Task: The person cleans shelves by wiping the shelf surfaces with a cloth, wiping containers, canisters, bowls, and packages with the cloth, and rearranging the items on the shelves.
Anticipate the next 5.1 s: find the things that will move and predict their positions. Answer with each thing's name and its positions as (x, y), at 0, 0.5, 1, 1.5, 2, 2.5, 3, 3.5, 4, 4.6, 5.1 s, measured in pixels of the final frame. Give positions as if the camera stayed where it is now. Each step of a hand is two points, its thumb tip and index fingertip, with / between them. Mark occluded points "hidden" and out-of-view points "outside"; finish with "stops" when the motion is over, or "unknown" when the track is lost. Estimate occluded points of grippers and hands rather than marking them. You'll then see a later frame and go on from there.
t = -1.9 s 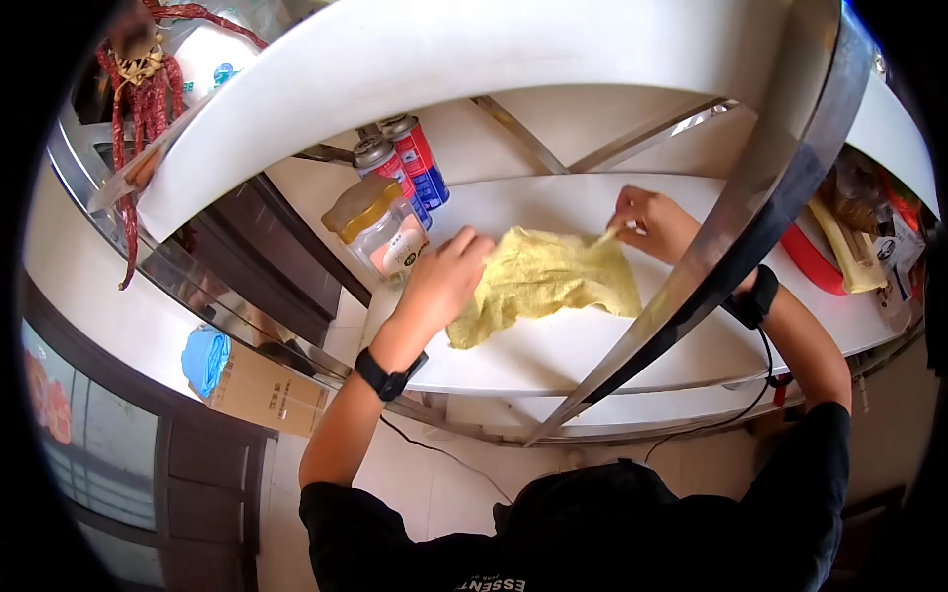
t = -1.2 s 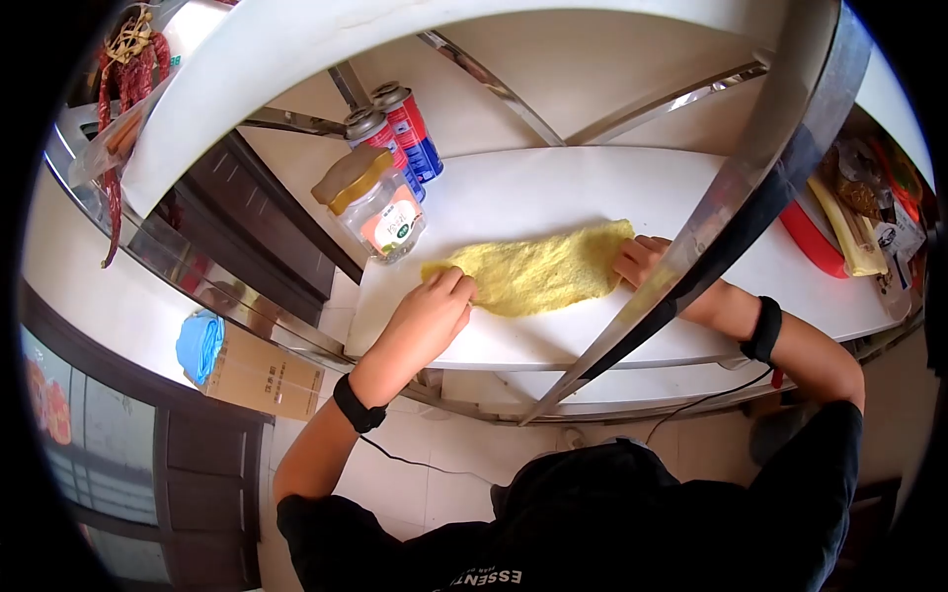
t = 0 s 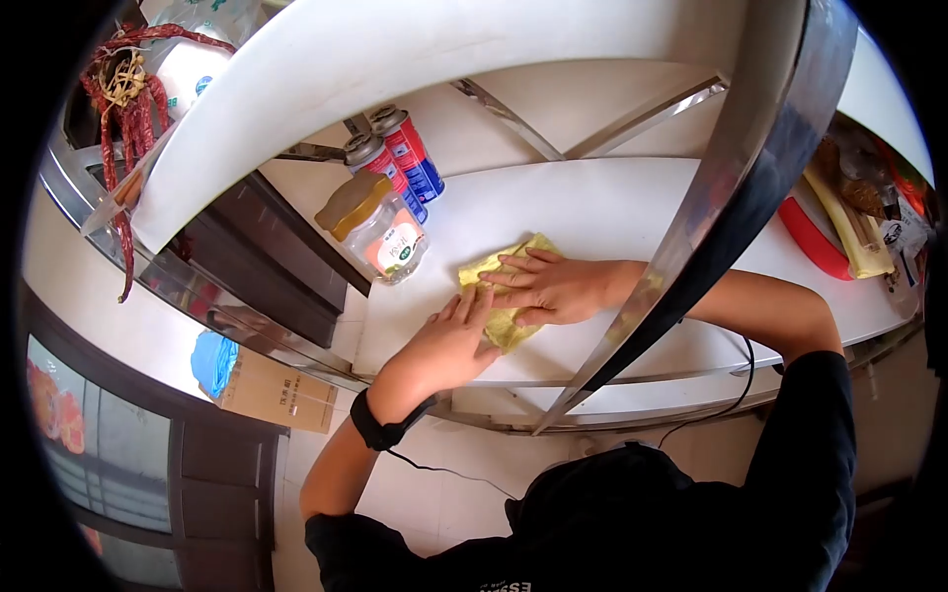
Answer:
yellow cloth: (511, 292) (524, 231) (574, 212) (654, 234) (733, 262) (592, 287) (509, 298) (506, 303) (499, 294) (464, 293) (455, 299)
clear jar with gold lid: (376, 229) (376, 229) (376, 229) (376, 229) (376, 229) (376, 229) (371, 227) (358, 234) (315, 390) (401, 498) (405, 445)
left hand: (497, 348)/(482, 290) (532, 255)/(495, 222) (597, 207)/(583, 178) (695, 204)/(697, 175) (695, 287)/(708, 272) (561, 339)/(572, 304) (351, 214)/(300, 201) (348, 243)/(290, 224) (310, 433)/(227, 391) (412, 559)/(301, 530) (415, 479)/(333, 484)
right hand: (526, 325)/(488, 302) (518, 271)/(495, 236) (570, 216)/(564, 190) (697, 208)/(690, 181) (726, 310)/(720, 259) (610, 342)/(584, 292) (542, 324)/(498, 303) (538, 325)/(495, 302) (526, 310)/(494, 286) (475, 303)/(449, 279) (463, 308)/(430, 297)

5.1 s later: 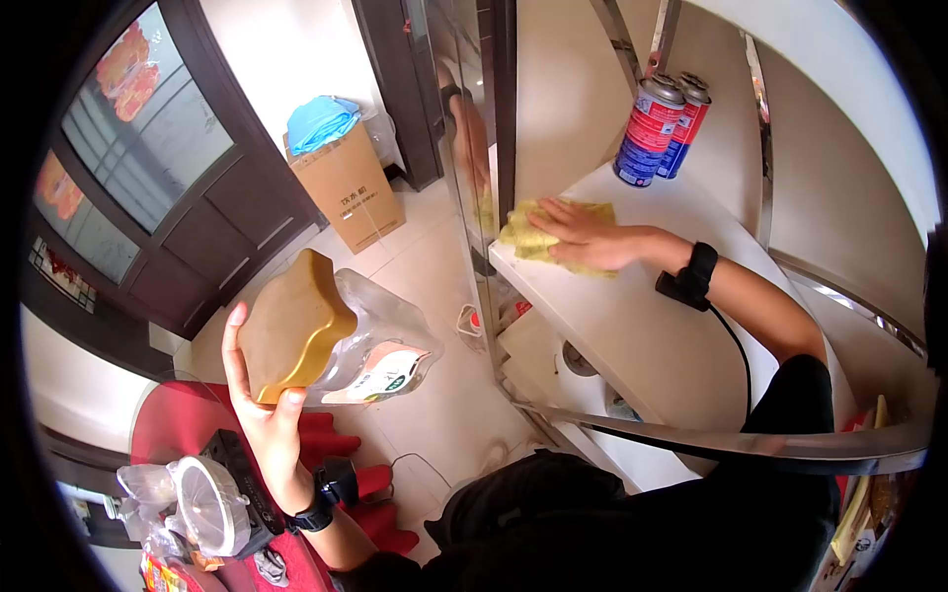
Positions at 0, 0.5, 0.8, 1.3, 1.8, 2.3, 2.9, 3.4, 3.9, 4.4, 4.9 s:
yellow cloth: (551, 237) (546, 283) (632, 355) (717, 327) (721, 298) (721, 298) (721, 298) (721, 298) (721, 298) (721, 298) (701, 291)
clear jar with gold lid: (341, 337) (339, 317) (422, 255) (541, 223) (555, 184) (541, 180) stops
red and blue gas canister: (649, 132) (649, 132) (649, 132) (649, 132) (649, 132) (639, 94) (650, 94) (830, 211) (764, 215) (753, 305) (630, 205)
left hand: (300, 388)/(239, 308) (293, 364)/(242, 281) (381, 288)/(327, 203) (528, 259)/(470, 157) (556, 195)/(493, 128) (534, 214)/(463, 137) (481, 209)/(425, 134) (704, 277)/(682, 159) (705, 263)/(661, 178) (674, 329)/(671, 199) (618, 273)/(601, 191)
right hand: (552, 253)/(530, 214) (559, 318)/(514, 291) (645, 396)/(604, 369) (716, 366)/(698, 320) (724, 245)/(703, 211) (623, 68)/(647, 18) (663, 90)/(646, 25) (800, 222)/(734, 100) (780, 222)/(721, 54) (792, 213)/(693, 50) (694, 314)/(675, 257)

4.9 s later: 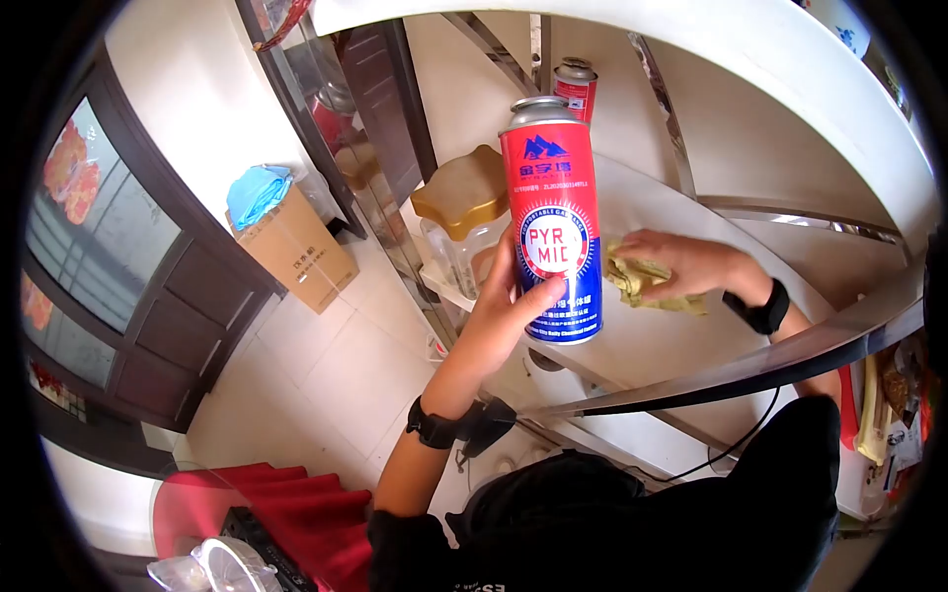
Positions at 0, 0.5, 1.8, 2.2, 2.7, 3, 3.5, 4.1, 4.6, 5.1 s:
yellow cloth: (646, 278) (668, 220) (653, 257) (674, 153) (629, 304) (645, 310) (690, 297) (657, 293) (635, 291) (691, 187)
red and blue gas canister: (554, 222) (589, 216) (669, 191) (678, 246) (657, 173) (690, 190) (667, 249) (655, 240) (650, 203) (678, 268)
left hand: (563, 282)/(532, 216) (546, 232)/(560, 203) (595, 220)/(593, 183) (599, 248)/(597, 205) (549, 181)/(584, 171) (587, 241)/(573, 177) (600, 301)/(596, 246) (564, 242)/(615, 240) (553, 189)/(618, 200) (591, 246)/(656, 259)
right hand: (646, 300)/(615, 255) (672, 214)/(658, 200) (630, 287)/(618, 259) (643, 214)/(637, 158) (609, 319)/(589, 307) (619, 323)/(596, 326) (658, 299)/(656, 300) (636, 293)/(619, 255) (616, 347)/(597, 307) (666, 212)/(672, 175)

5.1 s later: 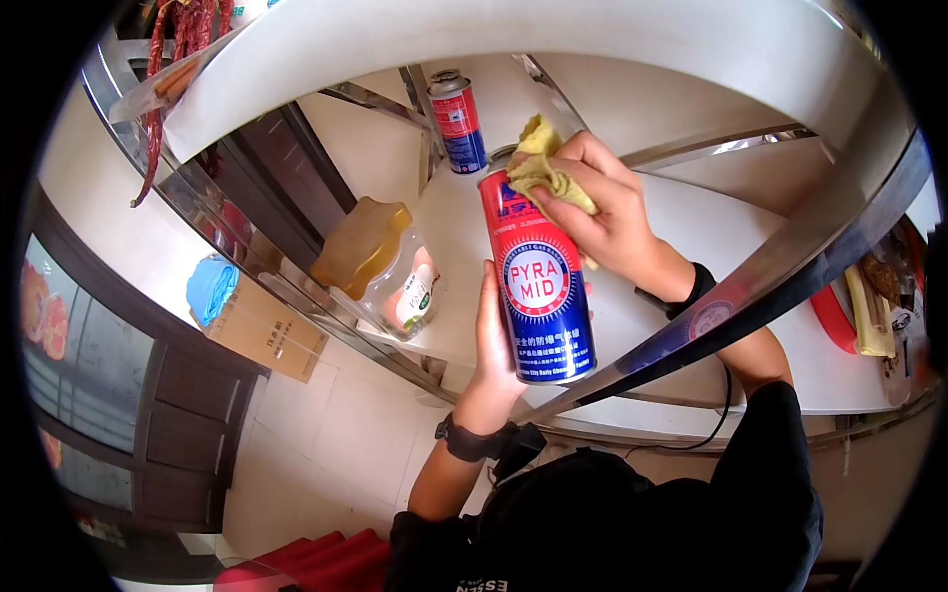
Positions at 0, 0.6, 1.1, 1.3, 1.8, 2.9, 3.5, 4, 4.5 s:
yellow cloth: (545, 172) (543, 222) (546, 247) (543, 240) (519, 248) (511, 333) (517, 330) (538, 272) (543, 271)
red and blue gas canister: (536, 269) (517, 261) (523, 273) (525, 278) (512, 263) (471, 244) (480, 263) (498, 270) (503, 263)
left hand: (481, 260)/(555, 249) (473, 258)/(488, 237) (535, 288)/(493, 236) (529, 310)/(476, 246) (462, 259)/(510, 241) (408, 253)/(502, 209) (406, 274)/(511, 217) (445, 286)/(495, 239) (496, 280)/(490, 234)
right hand: (540, 202)/(531, 163) (532, 248)/(529, 223) (537, 279)/(537, 243) (537, 271)/(531, 222) (518, 279)/(518, 255) (522, 378)/(493, 350) (532, 371)/(500, 342) (539, 296)/(526, 257) (535, 296)/(536, 251)

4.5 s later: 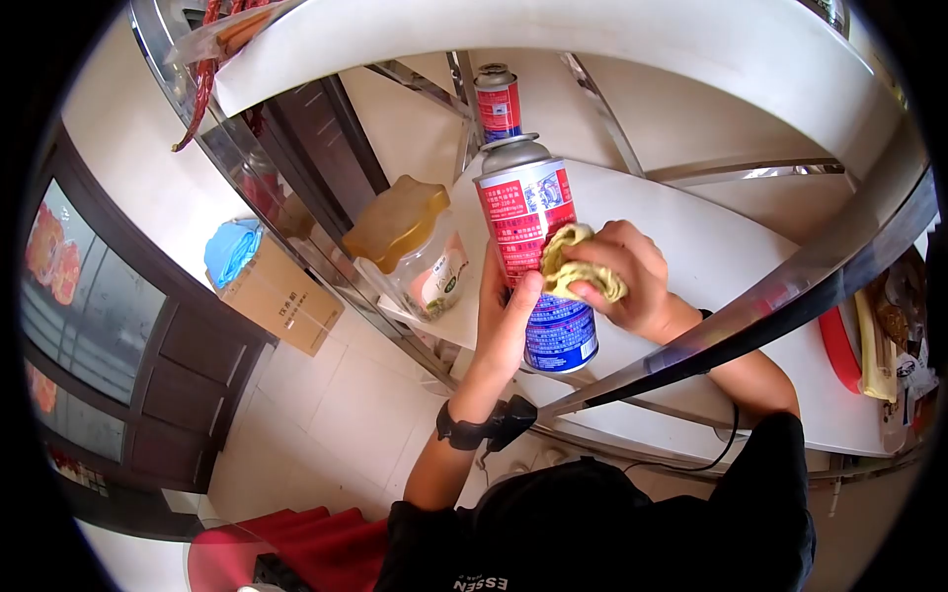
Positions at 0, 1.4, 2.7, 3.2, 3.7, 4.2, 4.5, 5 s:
yellow cloth: (575, 266) (573, 266) (585, 257) (605, 238) (597, 260) (590, 281) (590, 284) (605, 274)
red and blue gas canister: (536, 255) (484, 226) (527, 266) (540, 273) (531, 251) (501, 232) (474, 233) (517, 241)
left hand: (529, 270)/(525, 225) (474, 226)/(458, 191) (542, 281)/(504, 228) (554, 310)/(509, 236) (563, 294)/(491, 224) (503, 250)/(466, 207) (482, 247)/(437, 204) (546, 281)/(465, 221)
right hand: (564, 290)/(571, 247) (551, 273)/(560, 250) (563, 263)/(582, 243) (594, 210)/(581, 196) (572, 220)/(566, 216) (562, 245)/(566, 241) (563, 253)/(574, 248) (569, 237)/(583, 235)

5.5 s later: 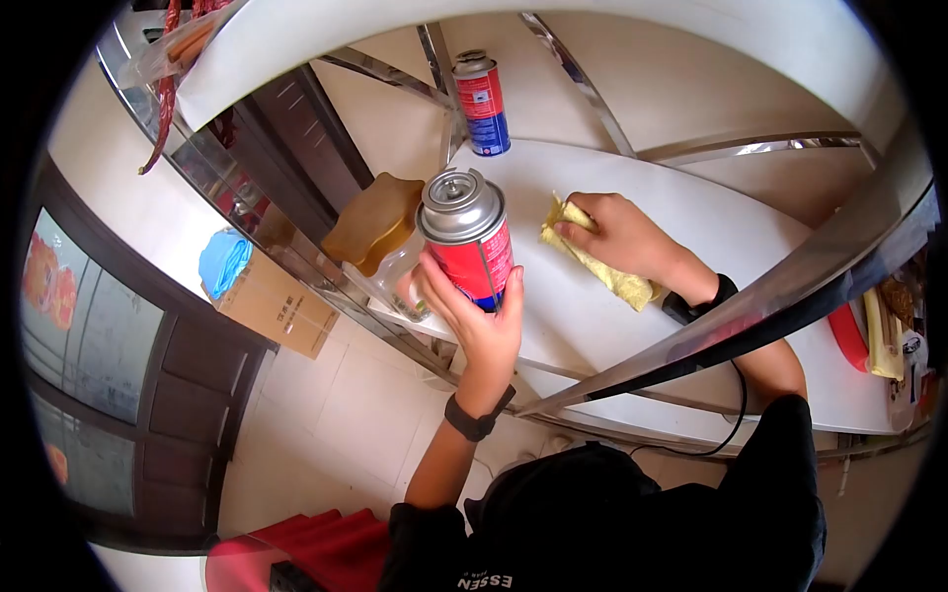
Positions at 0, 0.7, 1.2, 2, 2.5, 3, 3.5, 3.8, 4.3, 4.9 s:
yellow cloth: (597, 256) (563, 110) (525, 98) (640, 152) (715, 246) (740, 312) (872, 420) (884, 445) (894, 439) (904, 438)
red and blue gas canister: (470, 244) (471, 252) (471, 252) (471, 252) (471, 252) (471, 252) (486, 261) (473, 258) (481, 555) (882, 384)
red and blue gas canister: (483, 105) (483, 105) (473, 105) (569, 156) (626, 226) (662, 223) (859, 357) (881, 384) (889, 384) (904, 397)
left hand: (517, 272)/(420, 253) (506, 310)/(443, 282) (439, 340)/(373, 321) (499, 338)/(416, 303) (589, 294)/(560, 232) (618, 287)/(607, 211) (512, 232)/(454, 150) (501, 231)/(440, 151) unknown
right hand: (562, 229)/(577, 225) (516, 73)/(518, 40) (461, 75)/(475, 73) (571, 128)/(577, 112) (658, 233)/(645, 161) (691, 241)/(698, 172) (879, 361)/(906, 327) (897, 397)/(915, 368) unknown

